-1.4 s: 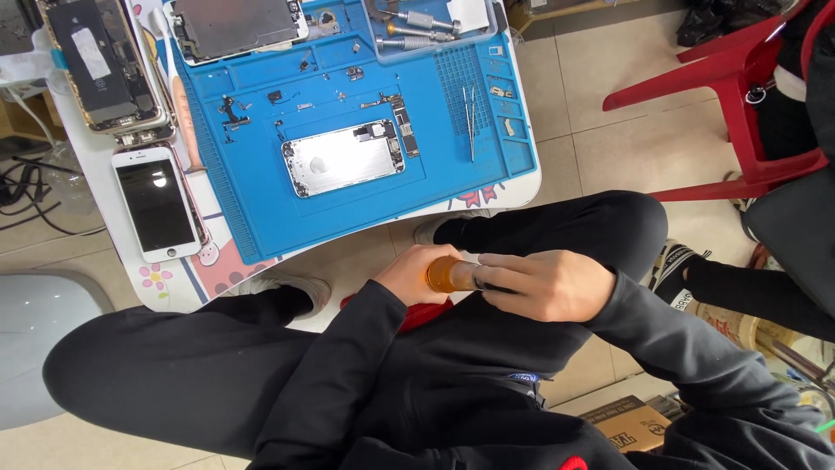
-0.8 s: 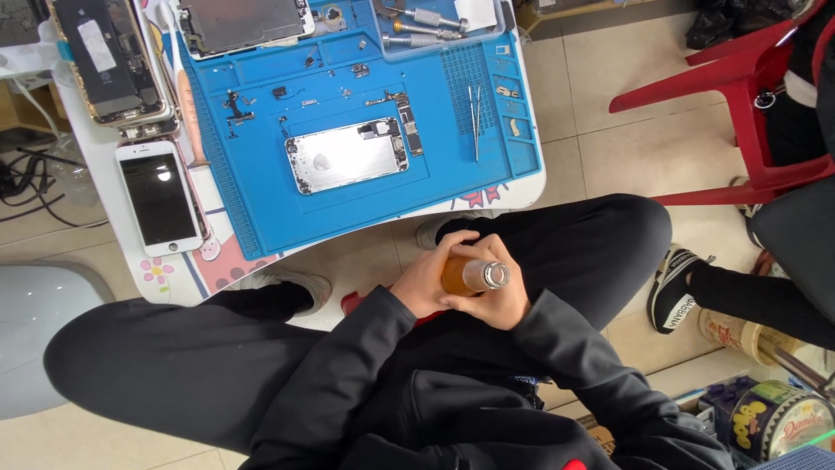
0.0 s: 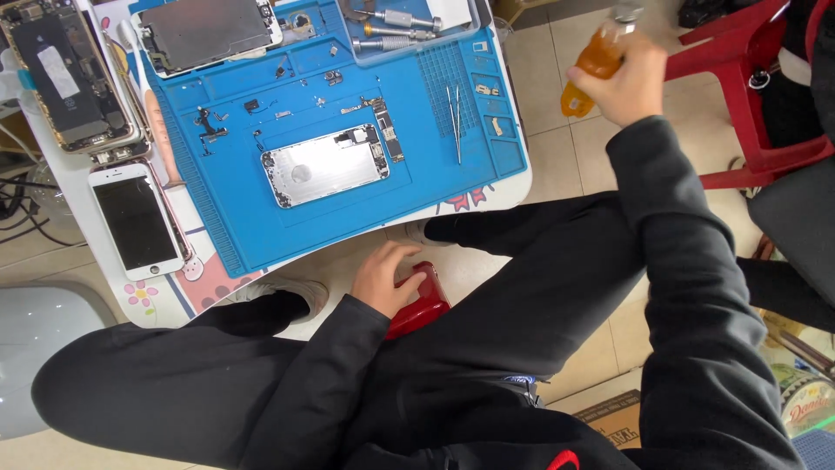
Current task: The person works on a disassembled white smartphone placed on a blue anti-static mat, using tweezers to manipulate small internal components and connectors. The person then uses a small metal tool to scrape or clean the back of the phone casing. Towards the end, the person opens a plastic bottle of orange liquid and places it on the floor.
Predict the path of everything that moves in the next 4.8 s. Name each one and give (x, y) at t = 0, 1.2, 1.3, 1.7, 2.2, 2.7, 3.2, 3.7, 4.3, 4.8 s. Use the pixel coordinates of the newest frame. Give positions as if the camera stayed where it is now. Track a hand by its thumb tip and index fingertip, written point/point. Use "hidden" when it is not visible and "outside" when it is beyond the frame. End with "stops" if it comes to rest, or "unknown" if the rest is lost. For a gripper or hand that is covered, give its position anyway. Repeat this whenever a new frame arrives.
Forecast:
plastic bottle of orange drink: (598, 61) (546, 88) (547, 87) (547, 90) (547, 88) (549, 88) (550, 87) (549, 86) (549, 85) (549, 74)
right hand: (570, 67)/(599, 64) (529, 101)/(556, 79) (529, 102)/(557, 82) (531, 103)/(558, 84) (530, 102)/(559, 86) (531, 101)/(556, 82) (530, 99)/(557, 81) (530, 100)/(558, 82) (531, 100)/(559, 80) (528, 85)/(556, 75)

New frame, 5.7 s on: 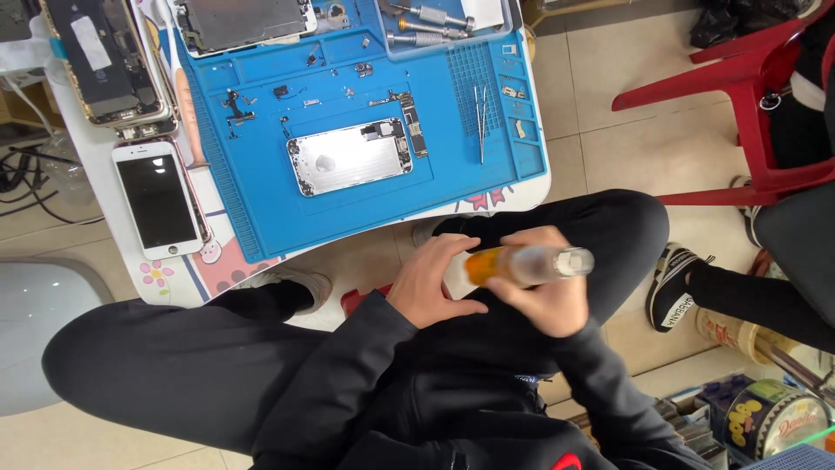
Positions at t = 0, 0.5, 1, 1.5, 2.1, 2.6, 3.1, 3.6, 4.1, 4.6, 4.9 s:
plastic bottle of orange drink: (511, 265) (465, 264) (467, 270) (465, 265) (470, 264) (473, 271) (474, 276) (488, 270) (672, 143) (556, 101) (556, 96)
black bottle cap: hidden (511, 249) (515, 252) (518, 256) (524, 254) (529, 272) (526, 276) (621, 211) (746, 124) (548, 93) (550, 88)
left hand: (489, 310)/(478, 239) (459, 289)/(457, 245) (465, 295)/(466, 254) (456, 289)/(460, 247) (465, 288)/(465, 247) (461, 292)/(469, 252) (458, 297)/(466, 258) (477, 288)/(476, 243) (472, 290)/(472, 262) (464, 300)/(466, 266) (464, 299)/(463, 264)
right hand: (486, 279)/(506, 239) (505, 271)/(493, 213) (500, 249)/(482, 240) (521, 262)/(508, 252) (535, 276)/(511, 257) (534, 278)/(532, 256) (519, 282)/(539, 275) (542, 264)/(568, 288) (726, 112)/(757, 117) (539, 101)/(556, 88) (541, 93)/(556, 82)

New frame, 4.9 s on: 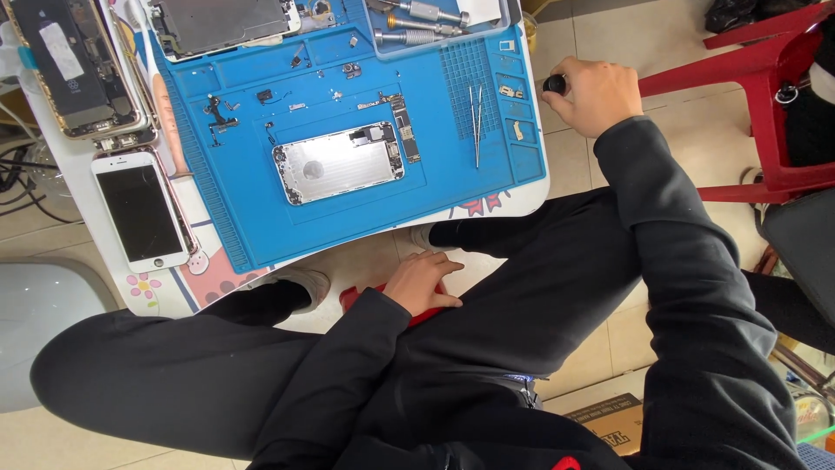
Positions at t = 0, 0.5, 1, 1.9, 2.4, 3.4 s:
plastic bottle of orange drink: (561, 93) (557, 80) (553, 65) (571, 86) (565, 87) hidden
black bottle cap: (555, 85) (544, 73) (547, 56) (565, 82) stops
left hand: (462, 303)/(461, 268) (460, 302)/(457, 262) (458, 297)/(457, 255) (454, 293)/(456, 257) (444, 283)/(448, 252) (440, 277)/(444, 251)
right hand: (544, 91)/(561, 78) (547, 82)/(562, 67) (531, 66)/(537, 53) (540, 101)/(557, 66) (550, 72)/(562, 0) (526, 69)/(526, 17)

